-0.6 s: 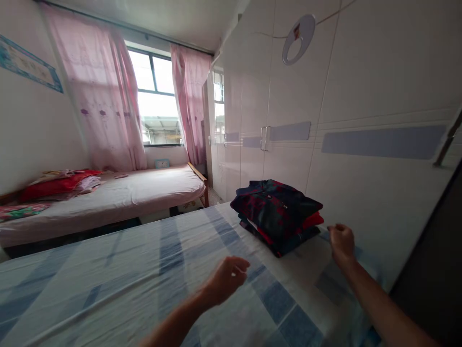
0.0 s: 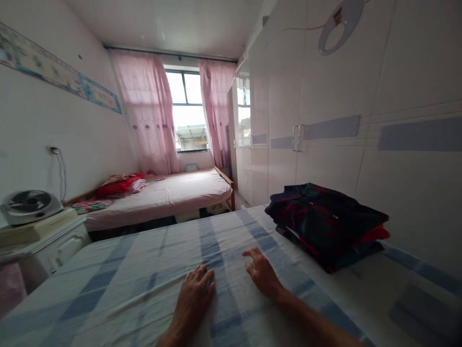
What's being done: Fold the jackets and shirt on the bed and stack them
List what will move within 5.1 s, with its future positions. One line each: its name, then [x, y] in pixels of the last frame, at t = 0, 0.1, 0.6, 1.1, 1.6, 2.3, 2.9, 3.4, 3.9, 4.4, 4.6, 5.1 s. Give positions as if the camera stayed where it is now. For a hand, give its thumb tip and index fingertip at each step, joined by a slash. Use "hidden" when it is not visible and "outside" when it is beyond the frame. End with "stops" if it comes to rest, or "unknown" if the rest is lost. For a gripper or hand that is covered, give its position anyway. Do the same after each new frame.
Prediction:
right hand: [250, 265]/[242, 258] [249, 268]/[241, 262] [247, 270]/[241, 269] stops

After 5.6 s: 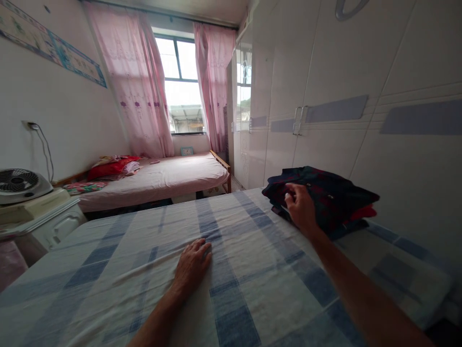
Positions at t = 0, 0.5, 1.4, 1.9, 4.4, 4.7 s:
dark navy and red plaid shirt: [323, 193] [312, 197] [259, 231] [184, 229] [92, 272] [92, 272]
left hand: [208, 254]/[211, 245] [207, 253]/[210, 244] [229, 254]/[228, 251] [168, 211]/[162, 211] unknown
right hand: [288, 195]/[285, 186] [311, 193]/[313, 190] [289, 209]/[284, 207] [285, 211]/[281, 209] [269, 222]/[263, 222] [317, 188]/[319, 182]

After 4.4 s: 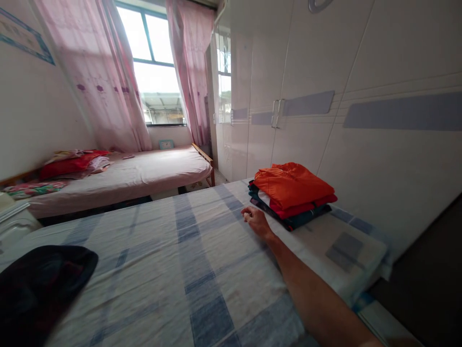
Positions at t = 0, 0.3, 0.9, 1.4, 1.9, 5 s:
orange jacket: [292, 184] [292, 184] [286, 185] [198, 223] [196, 236] hidden
right hand: [247, 213]/[241, 213] [290, 179]/[292, 172] [290, 182]/[290, 181] [186, 232]/[185, 237] [228, 216]/[223, 214] [249, 218]/[244, 217]

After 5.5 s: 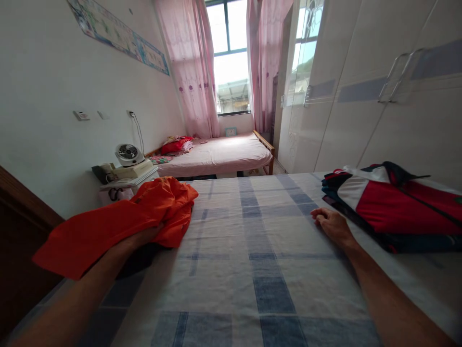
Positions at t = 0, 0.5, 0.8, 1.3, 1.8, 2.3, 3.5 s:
red, white and black jacket: [397, 200] [397, 200] [397, 200] [410, 203] [403, 202] [401, 202] [302, 207]
right hand: [320, 218]/[312, 216] [319, 217]/[311, 214] [387, 194]/[384, 187] [421, 207]/[427, 206] [422, 208]/[416, 204] [405, 205]/[409, 206] [277, 218]/[276, 218]

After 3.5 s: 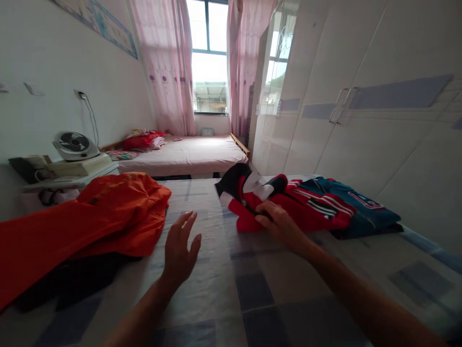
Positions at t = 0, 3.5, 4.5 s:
red, white and black jacket: [282, 204] [127, 216] hidden
left hand: [198, 235]/[197, 215] [122, 209]/[112, 214] unknown
right hand: [258, 216]/[257, 217] [289, 217]/[284, 216] [287, 218]/[281, 218]

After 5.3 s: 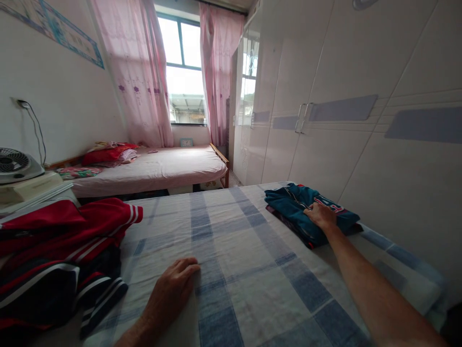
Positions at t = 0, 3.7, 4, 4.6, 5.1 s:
teal jacket with letter patch: [309, 211] [113, 199] outside [58, 226] [58, 226]
left hand: [190, 275]/[201, 271] [77, 145]/[64, 140] outside [2, 288]/[10, 261] [186, 276]/[193, 269]

